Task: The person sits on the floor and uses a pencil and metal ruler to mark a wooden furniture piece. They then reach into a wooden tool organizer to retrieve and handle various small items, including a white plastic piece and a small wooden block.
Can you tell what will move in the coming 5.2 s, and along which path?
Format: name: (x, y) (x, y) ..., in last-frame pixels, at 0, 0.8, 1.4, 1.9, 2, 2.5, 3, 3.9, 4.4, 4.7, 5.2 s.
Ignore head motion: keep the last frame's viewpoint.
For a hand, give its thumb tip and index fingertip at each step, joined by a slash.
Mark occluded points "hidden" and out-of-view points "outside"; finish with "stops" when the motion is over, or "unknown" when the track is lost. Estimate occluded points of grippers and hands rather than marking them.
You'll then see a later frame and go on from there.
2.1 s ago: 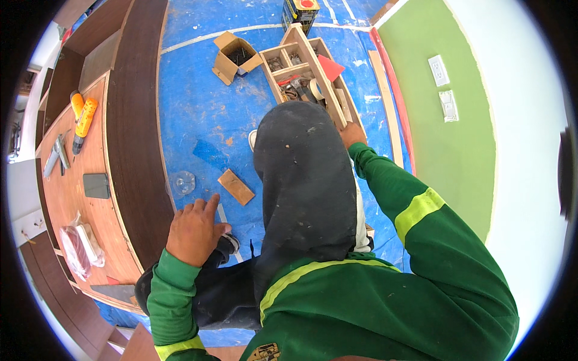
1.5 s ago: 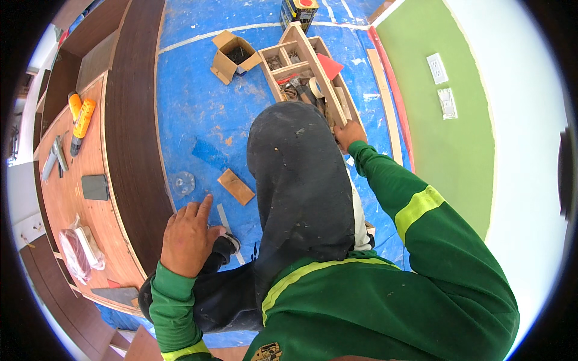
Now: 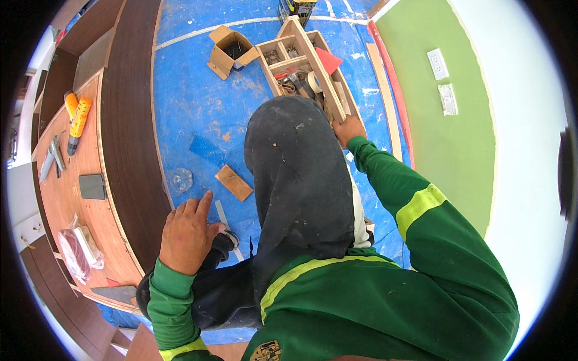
red plastic scraper: (329, 61) (329, 61) (329, 61) (328, 60) (326, 60) (349, 101) hidden hidden hidden hidden (351, 163)
left hand: (219, 227)/(206, 193) (220, 225)/(209, 190) (239, 222)/(221, 170) (259, 227)/(279, 210) (255, 229)/(278, 217) (279, 219)/(296, 191) outside/(369, 291) (128, 290)/(104, 262) (181, 236)/(159, 212) (172, 231)/(150, 211) (167, 232)/(149, 212)
right hand: (335, 121)/(344, 124) (335, 119)/(344, 122) (333, 112)/(341, 117) (336, 63)/(350, 58) (331, 64)/(342, 58) (359, 95)/(363, 97) (346, 96)/(352, 94) (344, 151)/(351, 139) (331, 117)/(340, 111) stops

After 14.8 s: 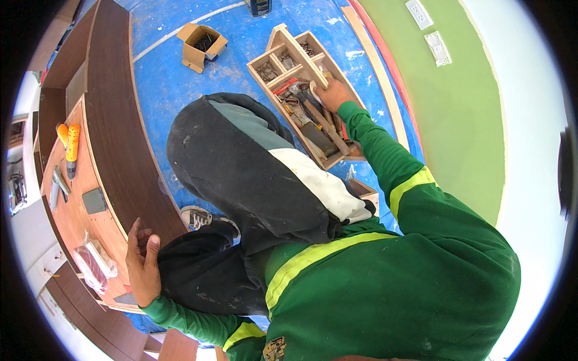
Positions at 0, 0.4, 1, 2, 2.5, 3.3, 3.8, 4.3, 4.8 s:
left hand: (154, 235)/(139, 221) (154, 234)/(139, 219) (154, 233)/(140, 219) (154, 232)/(140, 218) (154, 232)/(141, 218) (445, 319)/(478, 240) (502, 309)/(529, 231) (396, 301)/(421, 206) (265, 211)/(263, 171)

